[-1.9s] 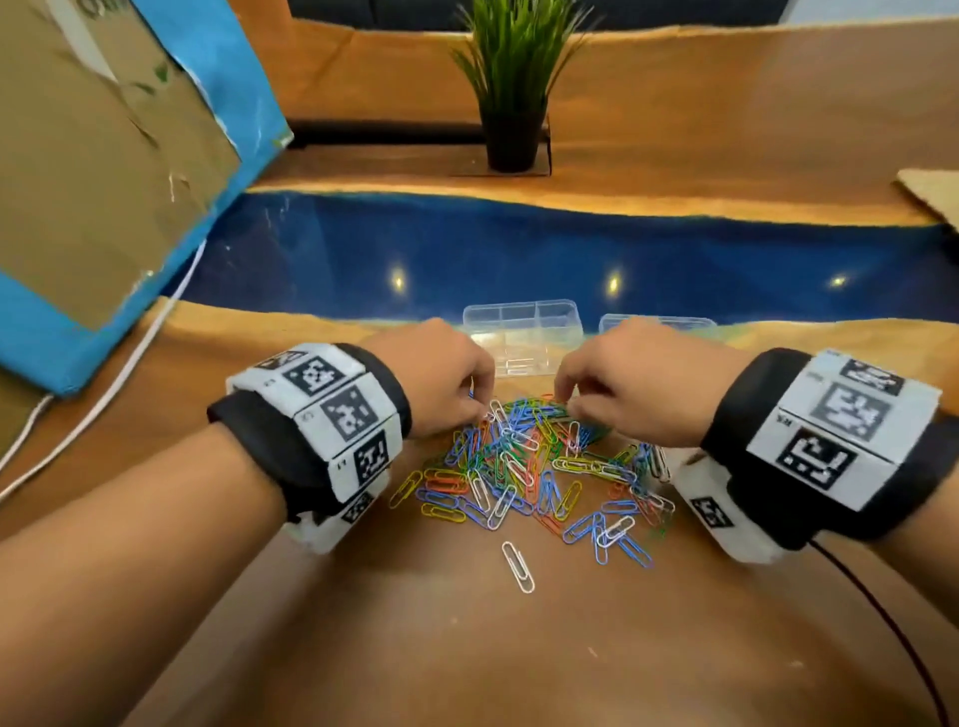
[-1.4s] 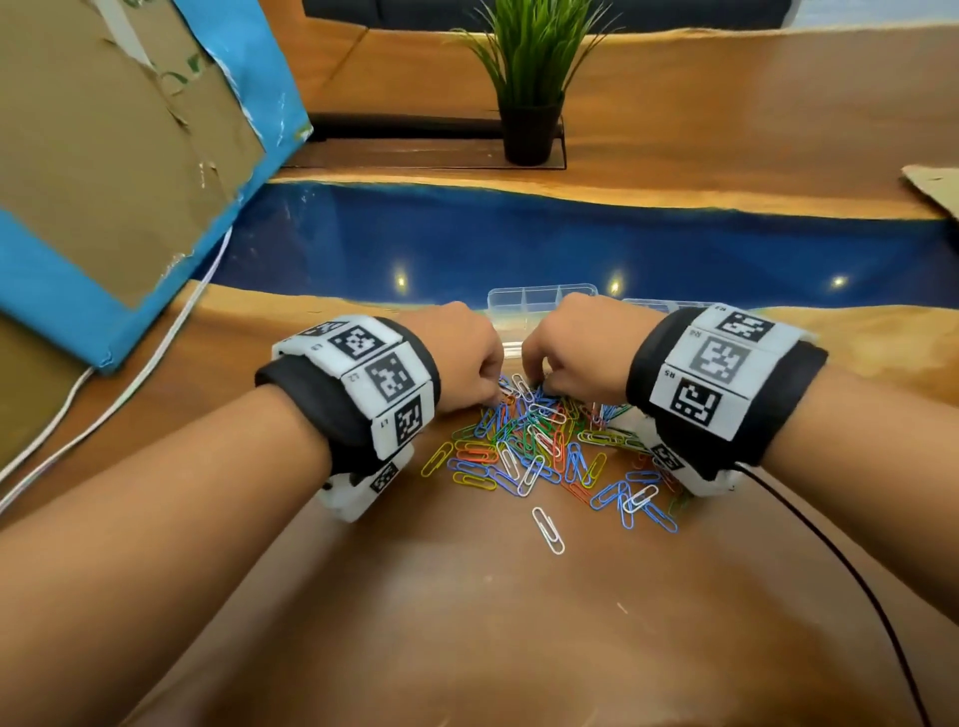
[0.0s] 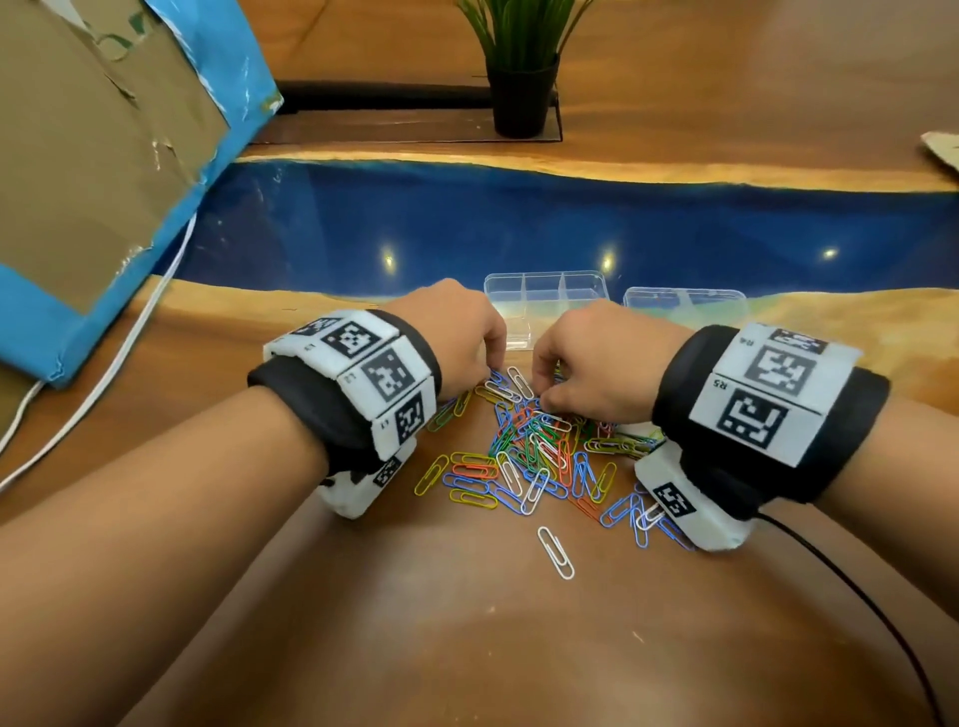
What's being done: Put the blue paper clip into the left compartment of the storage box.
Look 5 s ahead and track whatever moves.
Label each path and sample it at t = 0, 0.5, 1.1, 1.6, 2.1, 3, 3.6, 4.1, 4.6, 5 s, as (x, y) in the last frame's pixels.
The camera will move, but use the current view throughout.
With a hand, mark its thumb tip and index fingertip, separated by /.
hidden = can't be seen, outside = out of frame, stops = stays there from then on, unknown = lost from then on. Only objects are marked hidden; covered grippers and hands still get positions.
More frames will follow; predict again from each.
bunch of blue paper clips: hidden hidden hidden hidden (586, 426) (554, 285) (517, 305) (510, 329) stops
left hand: (492, 358)/(503, 368) (484, 377)/(460, 371) (447, 379)/(464, 385) (440, 378)/(419, 385) (460, 379)/(443, 381) (509, 277)/(510, 293) (513, 292)/(514, 296) (492, 295)/(523, 303) (573, 387)/(555, 377) (574, 376)/(568, 381)
right hand: (534, 389)/(535, 395) (540, 382)/(532, 378) (535, 492)/(555, 492) (536, 464)/(551, 469) (544, 473)/(571, 470) (538, 263)/(512, 286) (511, 264)/(512, 286) (556, 288)/(533, 306) (571, 380)/(578, 376) (626, 377)/(615, 380)

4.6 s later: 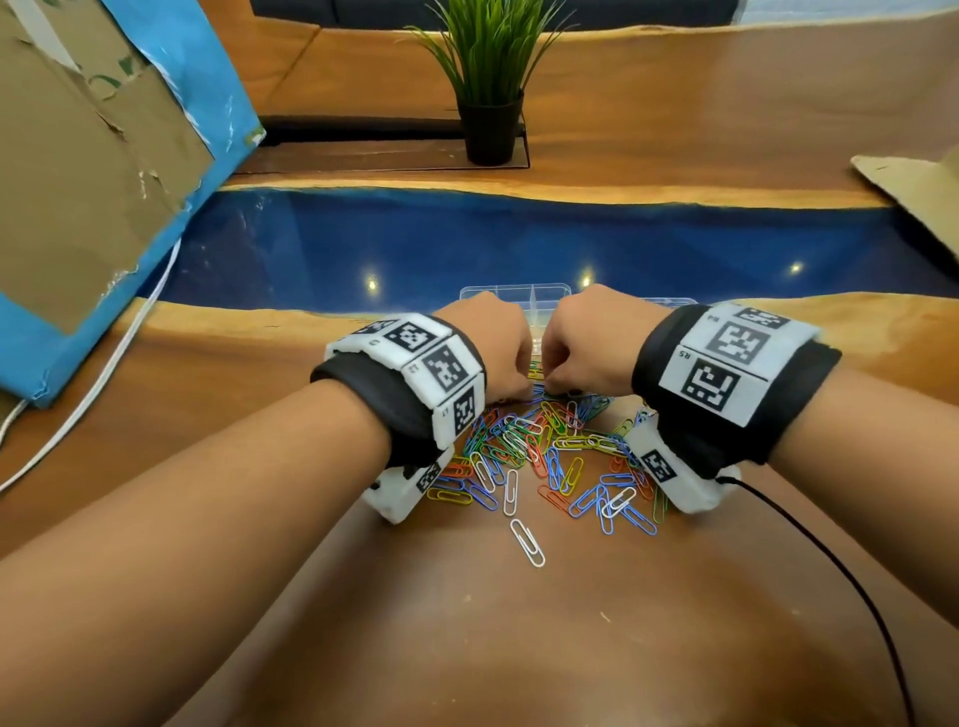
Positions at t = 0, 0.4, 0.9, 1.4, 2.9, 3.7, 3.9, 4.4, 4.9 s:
left hand: (540, 389)/(525, 381) (541, 379)/(535, 383) (520, 352)/(526, 361) (554, 367)/(541, 368) (493, 398)/(474, 398) (491, 414)/(474, 415) (495, 384)/(482, 391) (484, 357)/(476, 364) (474, 347)/(469, 349)
right hand: (539, 383)/(546, 379) (589, 378)/(579, 381) (592, 395)/(593, 404) (580, 413)/(578, 405) (517, 385)/(531, 400) (506, 433)/(517, 426) (509, 410)/(515, 411) (518, 389)/(487, 395) (508, 372)/(496, 381)

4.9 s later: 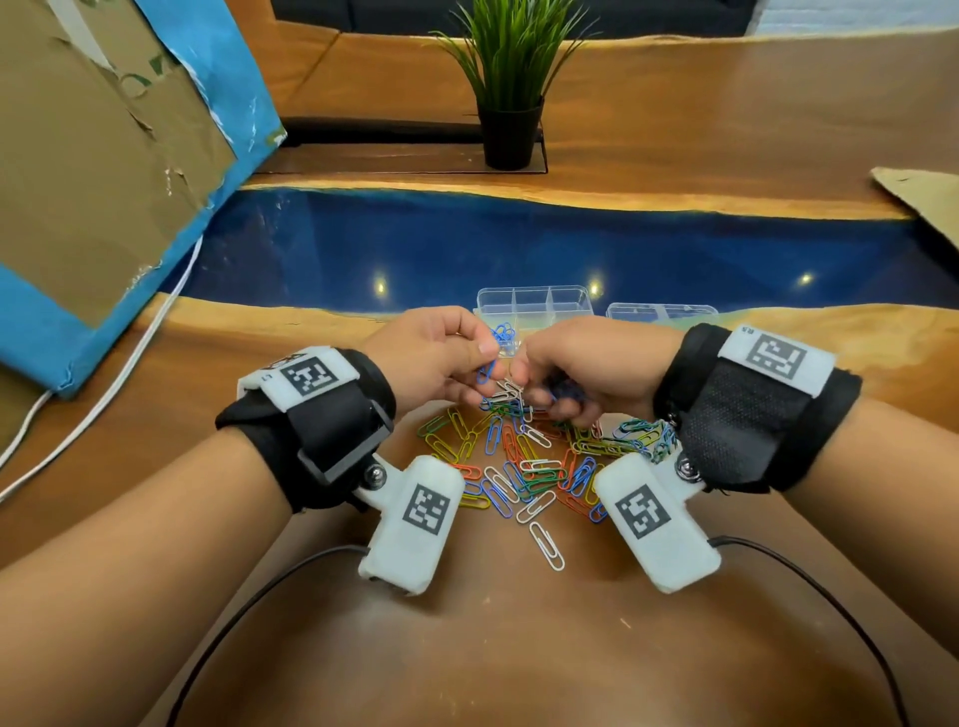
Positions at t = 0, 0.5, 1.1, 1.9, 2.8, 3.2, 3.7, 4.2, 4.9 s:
bunch of blue paper clips: (565, 390) (512, 405) hidden hidden (535, 340) stops
blue paper clip: (485, 370) (475, 362) (465, 354) hidden hidden hidden hidden hidden hidden
left hand: (495, 349)/(491, 351) (483, 370)/(484, 373) (455, 351)/(452, 358) (533, 314)/(505, 320) (505, 303)/(507, 321) (517, 402)/(509, 391) (529, 404)/(500, 394) (509, 393)/(497, 389) (464, 419)/(447, 421)
right hand: (529, 375)/(517, 383) (480, 438)/(483, 419) (474, 420)/(489, 428) (551, 305)/(563, 317) (563, 324)/(564, 338) (522, 409)/(529, 393) (538, 391)/(542, 384) (523, 394)/(537, 385) (543, 405)/(565, 401)

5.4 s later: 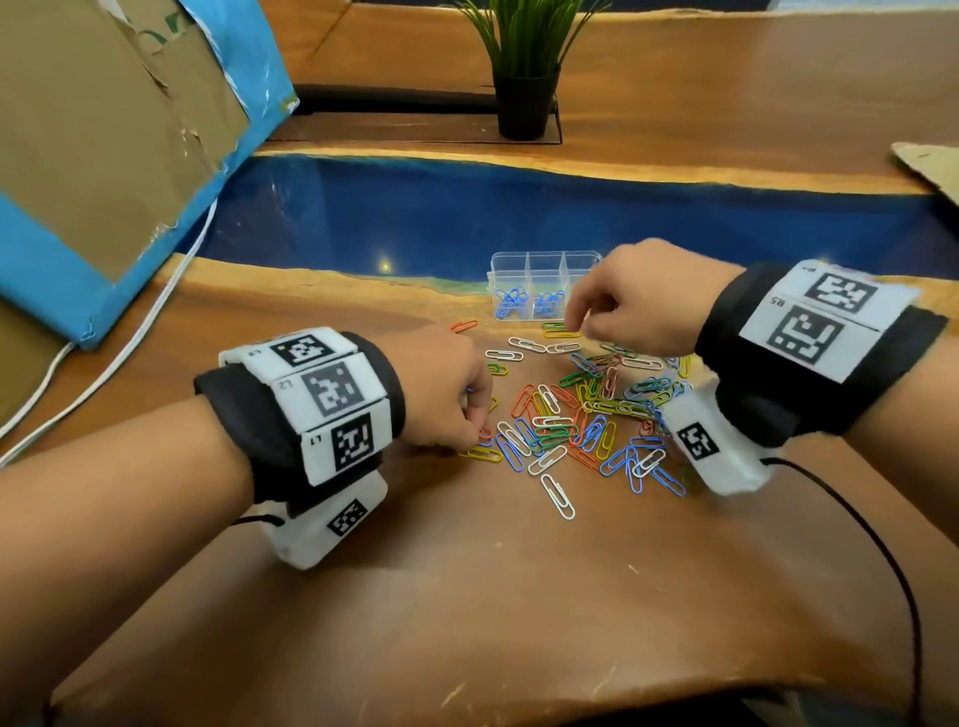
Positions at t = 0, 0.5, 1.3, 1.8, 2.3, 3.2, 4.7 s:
bunch of blue paper clips: hidden hidden (485, 370) (496, 402) (506, 431) (520, 367) (523, 296)
left hand: (478, 423)/(478, 426) (481, 405)/(481, 413) (505, 380)/(479, 387) (496, 396)/(487, 411) (531, 429)/(528, 424) (550, 363)/(540, 371) (527, 231)/(539, 237)
right hand: (584, 317)/(559, 329) (571, 367)/(587, 366) (527, 415)/(541, 416) (520, 420)/(537, 417) (576, 352)/(597, 344) (612, 461)/(621, 467) (541, 238)/(533, 250)

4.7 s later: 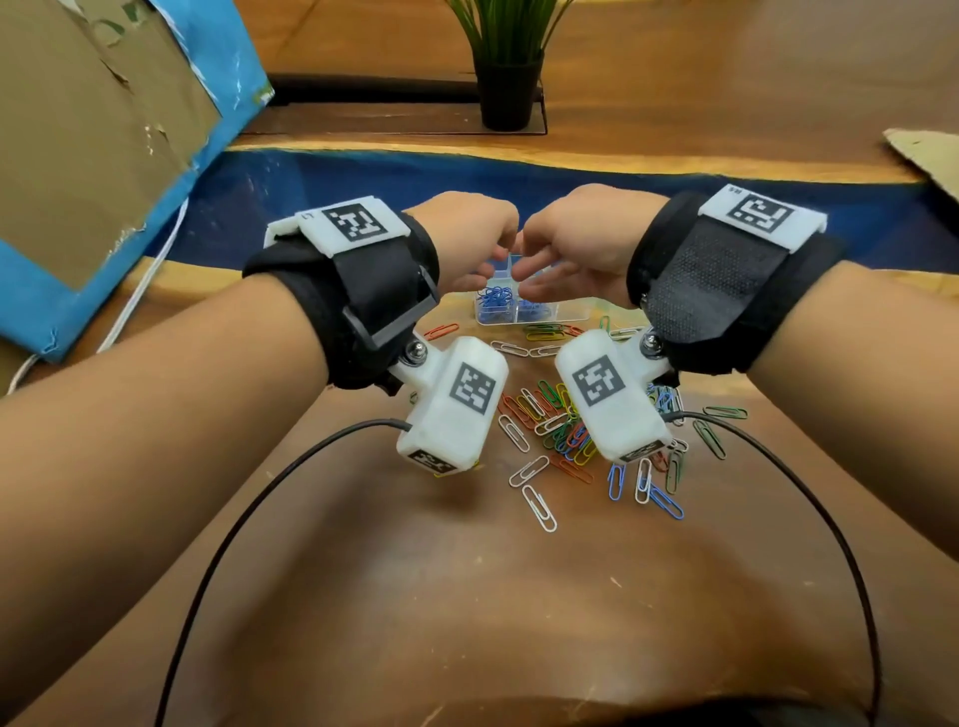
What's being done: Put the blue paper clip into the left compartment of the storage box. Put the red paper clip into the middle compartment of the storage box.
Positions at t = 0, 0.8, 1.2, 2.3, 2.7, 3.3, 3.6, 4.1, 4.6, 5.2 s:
bunch of blue paper clips: hidden hidden hidden hidden hidden hidden (703, 451) hidden hidden (650, 330)
left hand: (506, 232)/(519, 237) (489, 272)/(522, 274) (590, 420)/(572, 416) (568, 411)/(554, 411) (574, 416)/(555, 410) (579, 397)/(598, 381) (599, 366)/(596, 371) (590, 424)/(567, 415) (593, 433)/(576, 420) (577, 366)/(546, 365)
right hand: (521, 239)/(514, 250) (556, 279)/(535, 292) (619, 457)/(610, 452) (629, 428)/(621, 425) (639, 383)/(646, 382) (616, 423)/(633, 433) (691, 422)/(683, 440) (658, 510)/(680, 505) (662, 443)/(721, 469) (625, 321)/(580, 331)

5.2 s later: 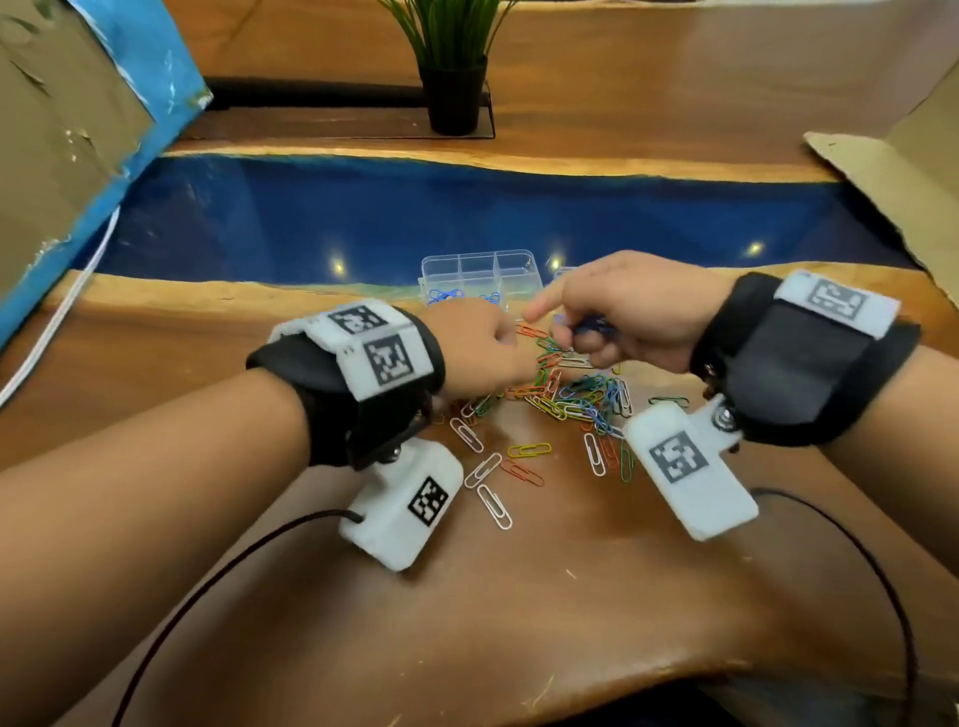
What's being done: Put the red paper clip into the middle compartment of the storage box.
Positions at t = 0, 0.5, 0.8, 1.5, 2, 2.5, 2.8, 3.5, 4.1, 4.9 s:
bunch of blue paper clips: (593, 325) (507, 267) hidden hidden hidden hidden hidden hidden (491, 296) hidden
bunch of blue paper clips: hidden hidden hidden hidden hidden (648, 342) (657, 344) (679, 347) (672, 332) (664, 313)
left hand: (527, 363)/(495, 364) (477, 263)/(490, 274) (505, 250)/(476, 231) (538, 301)/(547, 313) (584, 386)/(564, 366) (578, 381)/(563, 379) (600, 359)/(588, 360) (600, 351)/(586, 356) (607, 399)/(598, 385) (580, 341)/(578, 327)
right hand: (570, 318)/(528, 329) (481, 226)/(484, 244) (473, 219)/(478, 253) (566, 314)/(568, 330) (589, 414)/(607, 413) (643, 330)/(634, 341) (615, 347)/(611, 357) (658, 336)/(672, 326) (610, 374)/(610, 374) (657, 312)/(663, 292)

